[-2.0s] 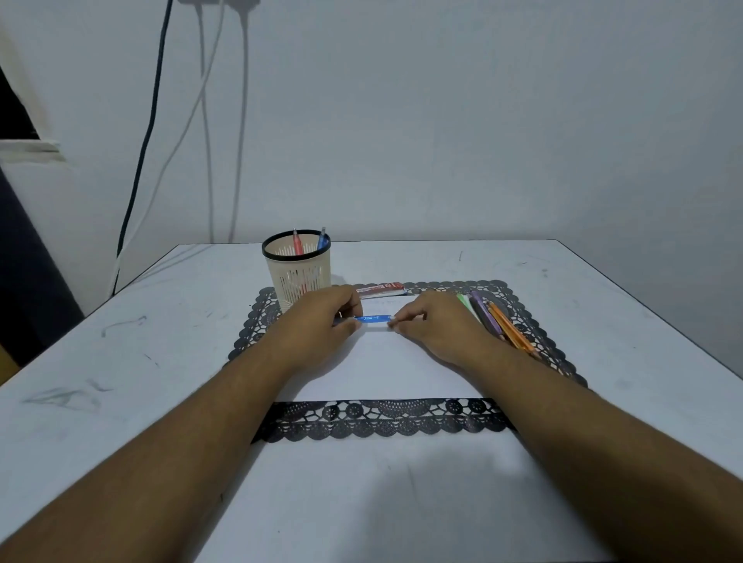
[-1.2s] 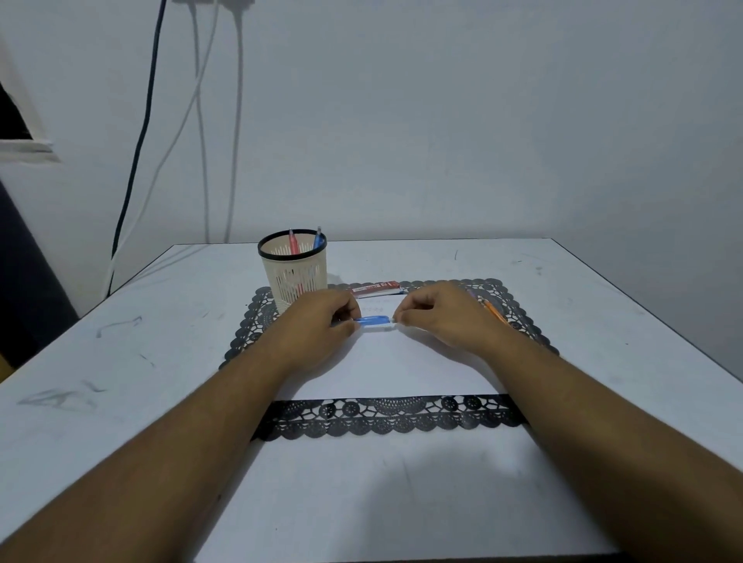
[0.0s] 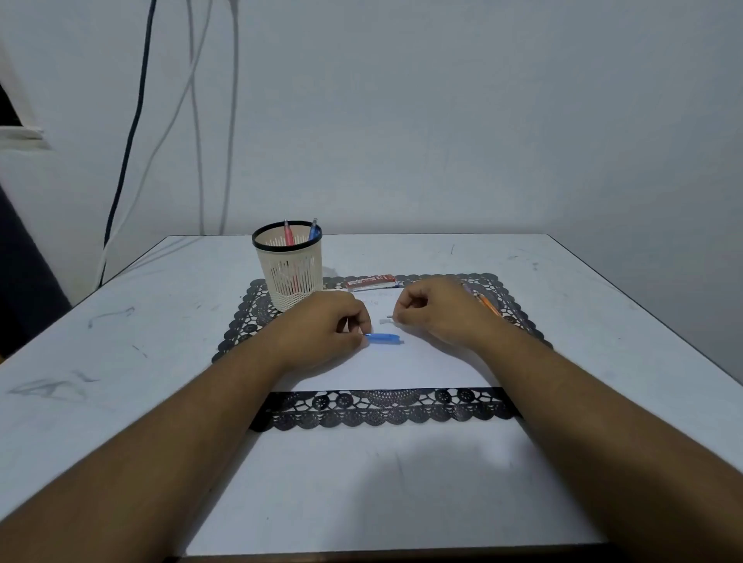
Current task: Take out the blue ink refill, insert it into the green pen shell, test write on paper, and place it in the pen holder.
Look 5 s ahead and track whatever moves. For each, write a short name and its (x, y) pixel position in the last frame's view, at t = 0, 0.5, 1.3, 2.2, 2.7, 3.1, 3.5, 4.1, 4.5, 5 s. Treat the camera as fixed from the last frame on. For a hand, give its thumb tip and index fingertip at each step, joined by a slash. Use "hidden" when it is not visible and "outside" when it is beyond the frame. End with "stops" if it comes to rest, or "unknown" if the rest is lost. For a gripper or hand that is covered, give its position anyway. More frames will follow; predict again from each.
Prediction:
white lead case with blue cap: (375, 287) (375, 287) (372, 285) (373, 285) (374, 280) (374, 275) (372, 267) (365, 265) (355, 265) (345, 262)
left hand: (359, 336)/(368, 335) (368, 332)/(370, 330) (369, 325)/(371, 317) (365, 319)/(371, 312) (364, 317)/(371, 313) (366, 287)/(363, 252) (361, 270)/(383, 273) (355, 268)/(362, 260) (359, 272)/(362, 253) (360, 270)/(358, 264)
right hand: (399, 317)/(399, 320) (398, 316)/(399, 322) (397, 284)/(386, 277) (395, 287)/(396, 280) (394, 282)/(401, 281) (388, 267)/(393, 270) (386, 268)/(380, 263) (383, 264)/(373, 265) (378, 276)/(373, 277) (366, 287)/(363, 284)

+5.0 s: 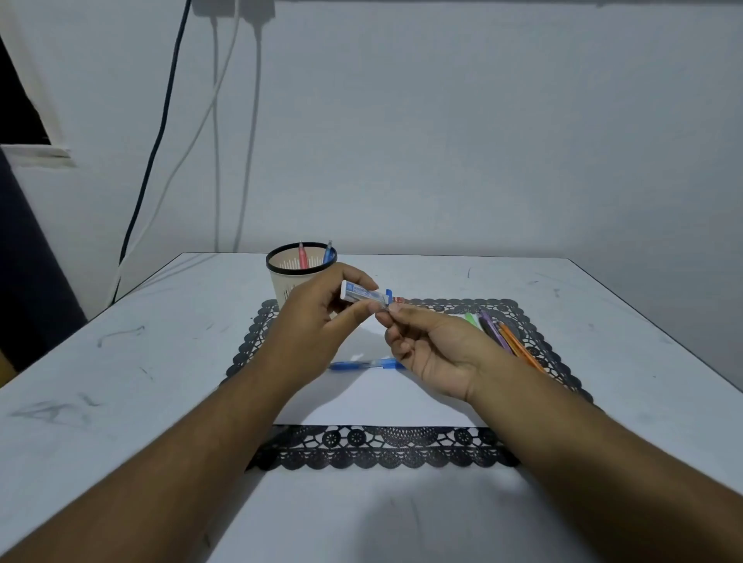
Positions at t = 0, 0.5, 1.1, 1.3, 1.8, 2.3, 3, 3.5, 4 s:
white lead case with blue cap: (366, 295) (385, 291) (381, 298) (388, 290) (369, 281) (365, 296) (399, 307) stops
red lead case: (398, 301) (398, 301) (398, 301) (398, 301) (398, 301) (398, 301) (357, 272) (376, 282) (373, 280)
left hand: (378, 298)/(375, 292) (376, 300)/(373, 291) (373, 310)/(378, 304) (378, 307)/(375, 316) (384, 315)/(394, 316) (369, 329)/(368, 322) (369, 313)/(376, 311) (377, 312)/(380, 288) (371, 295)/(380, 298)
right hand: (383, 314)/(379, 311) (391, 307)/(387, 306) (404, 288)/(400, 294) (409, 281)/(393, 281) (396, 293)/(388, 281) (402, 305)/(396, 301) (386, 279)/(385, 283) (383, 293)/(380, 280) (387, 282)/(383, 273)

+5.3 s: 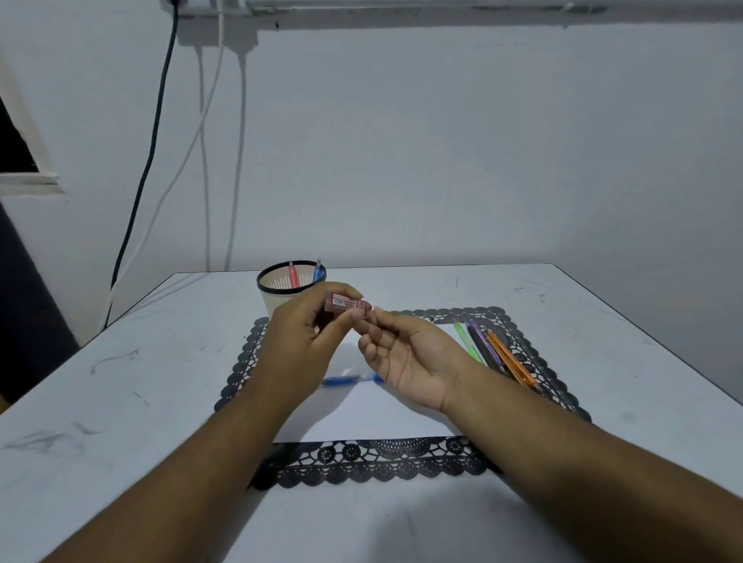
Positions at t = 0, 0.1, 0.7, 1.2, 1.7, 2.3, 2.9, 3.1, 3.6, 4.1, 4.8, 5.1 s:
red lead case: (348, 305) (349, 308) (347, 304) (346, 304) (358, 316) (364, 318) (369, 321) (369, 321) (371, 320) (371, 320) (372, 322) (367, 329)
left hand: (355, 307)/(360, 298) (356, 310)/(360, 301) (355, 305)/(358, 297) (355, 305)/(355, 297) (362, 326)/(354, 318) (370, 338)/(364, 328) (373, 342)/(370, 332) (374, 341)/(370, 331) (374, 341)/(371, 331) (374, 340)/(371, 330) (371, 349)/(372, 326) (374, 344)/(372, 321)
right hand: (365, 316)/(352, 319) (364, 318)/(353, 322) (371, 320)/(359, 321) (370, 316)/(364, 316) (394, 292)/(391, 295) (391, 293)/(389, 289) (403, 282)/(401, 282) (403, 284)/(400, 283) (400, 284)/(396, 283) (387, 289)/(396, 293) (392, 285)/(393, 285) (429, 264)/(429, 266)

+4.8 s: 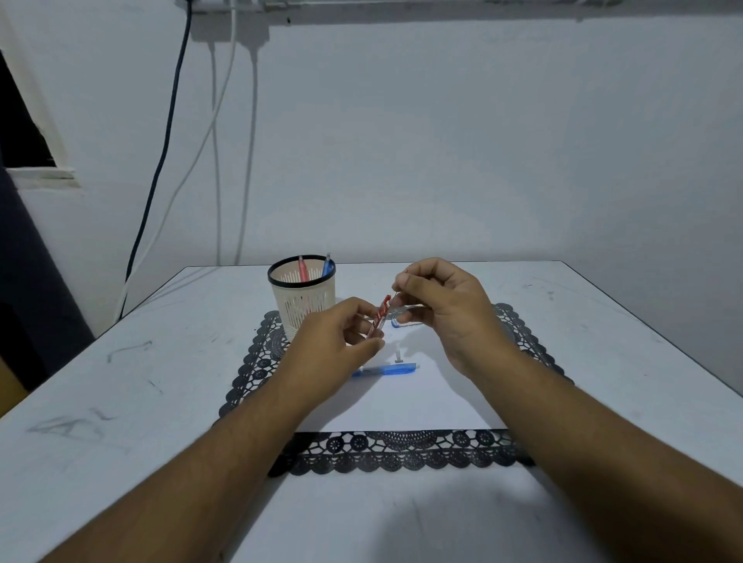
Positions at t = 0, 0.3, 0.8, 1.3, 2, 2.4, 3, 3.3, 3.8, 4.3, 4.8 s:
blue mechanical pencil: (377, 371) (377, 371) (377, 371) (377, 371) (377, 371) (393, 371) (376, 320) stops
red lead case: (381, 315) (376, 322) (375, 327) (400, 299) (410, 306) (399, 307) stops
left hand: (380, 342)/(380, 320) (382, 337)/(380, 315) (382, 331)/(380, 296) (381, 298)/(393, 296) (384, 303)/(398, 293) (397, 368)/(388, 366) (370, 327)/(373, 326) stops
right hand: (401, 279)/(402, 280) (437, 259)/(438, 261) (440, 271)/(441, 271) (462, 262)/(466, 256) (466, 262)/(468, 259) (448, 278)/(453, 272) (429, 275)/(435, 269) (426, 270)/(432, 266) (426, 269)/(434, 265) (421, 275)/(427, 273) (422, 275)/(427, 272)

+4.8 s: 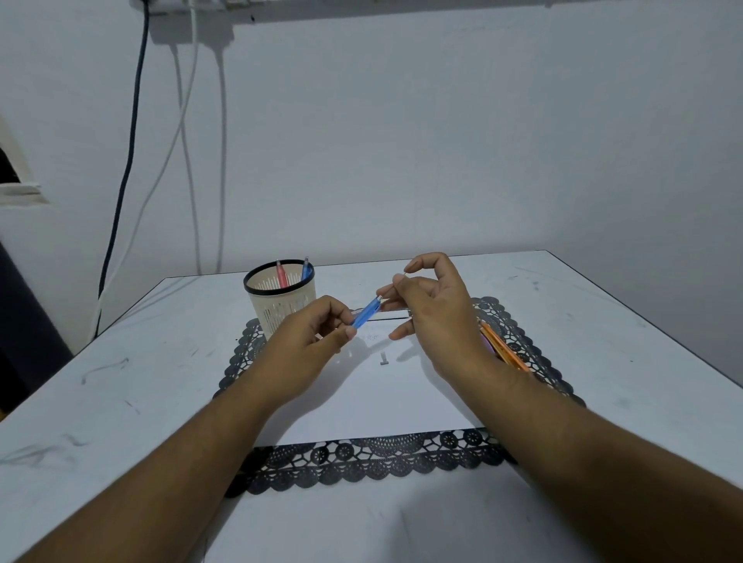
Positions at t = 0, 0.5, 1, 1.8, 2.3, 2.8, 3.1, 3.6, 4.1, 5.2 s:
blue mechanical pencil: (358, 323) (358, 322) (352, 313) (344, 314) (351, 318) (355, 319) (355, 318) (354, 318) (350, 319) (352, 327)
small clear pencil cap: (383, 358) (383, 358) (383, 358) (383, 358) (383, 358) (383, 358) (383, 358) (383, 358) (378, 356) (379, 309)
left hand: (352, 327)/(355, 327) (351, 328)/(354, 327) (350, 320)/(349, 322) (341, 315)/(341, 320) (345, 325)/(344, 325) (348, 323)/(350, 324) (348, 321)/(347, 325) (346, 321)/(342, 327) (341, 321)/(336, 326) (344, 327)/(341, 332)
right hand: (400, 274)/(405, 271) (394, 282)/(401, 279) (381, 293)/(384, 292) (384, 357)/(383, 363) (398, 305)/(383, 303) (385, 289)/(381, 293) (383, 291)/(381, 296) (380, 300)/(379, 307) (376, 354)/(384, 353) (384, 302)/(378, 305)

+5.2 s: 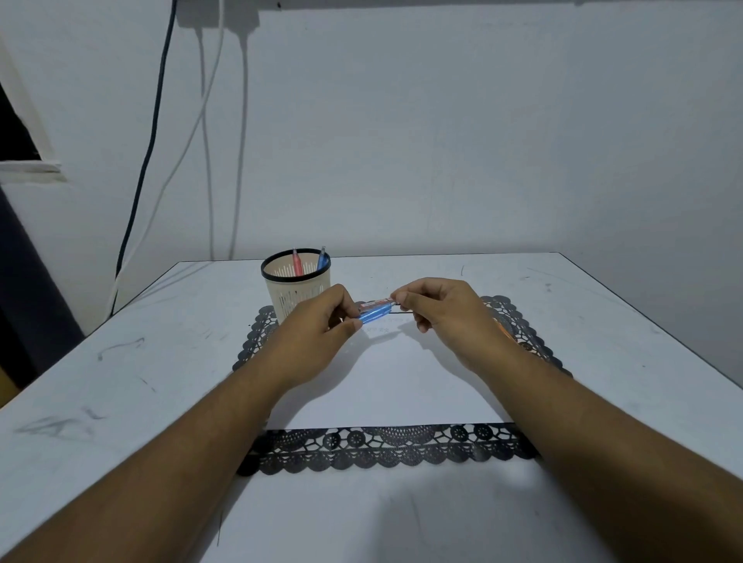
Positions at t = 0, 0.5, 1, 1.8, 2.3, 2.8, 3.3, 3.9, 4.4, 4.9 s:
blue mechanical pencil: (366, 318) (370, 317) (413, 293) (424, 296) stops
small clear pencil cap: (394, 302) (396, 302) (440, 249) hidden hidden (453, 247) stops
left hand: (359, 318)/(356, 322) (365, 318)/(361, 321) (385, 332)/(390, 327) (391, 335)/(389, 338) (391, 338)/(389, 341) (385, 332)/(383, 334) (392, 335)/(387, 337) (394, 340)/(390, 345) stops
right hand: (399, 295)/(394, 298) (396, 293)/(389, 295) (433, 251)/(413, 258) (458, 248)/(460, 278) (457, 246)/(460, 277) (449, 238)/(428, 269) (454, 244)/(448, 282) (445, 241)/(433, 274) (452, 248)/(447, 278) (448, 246)/(447, 277)

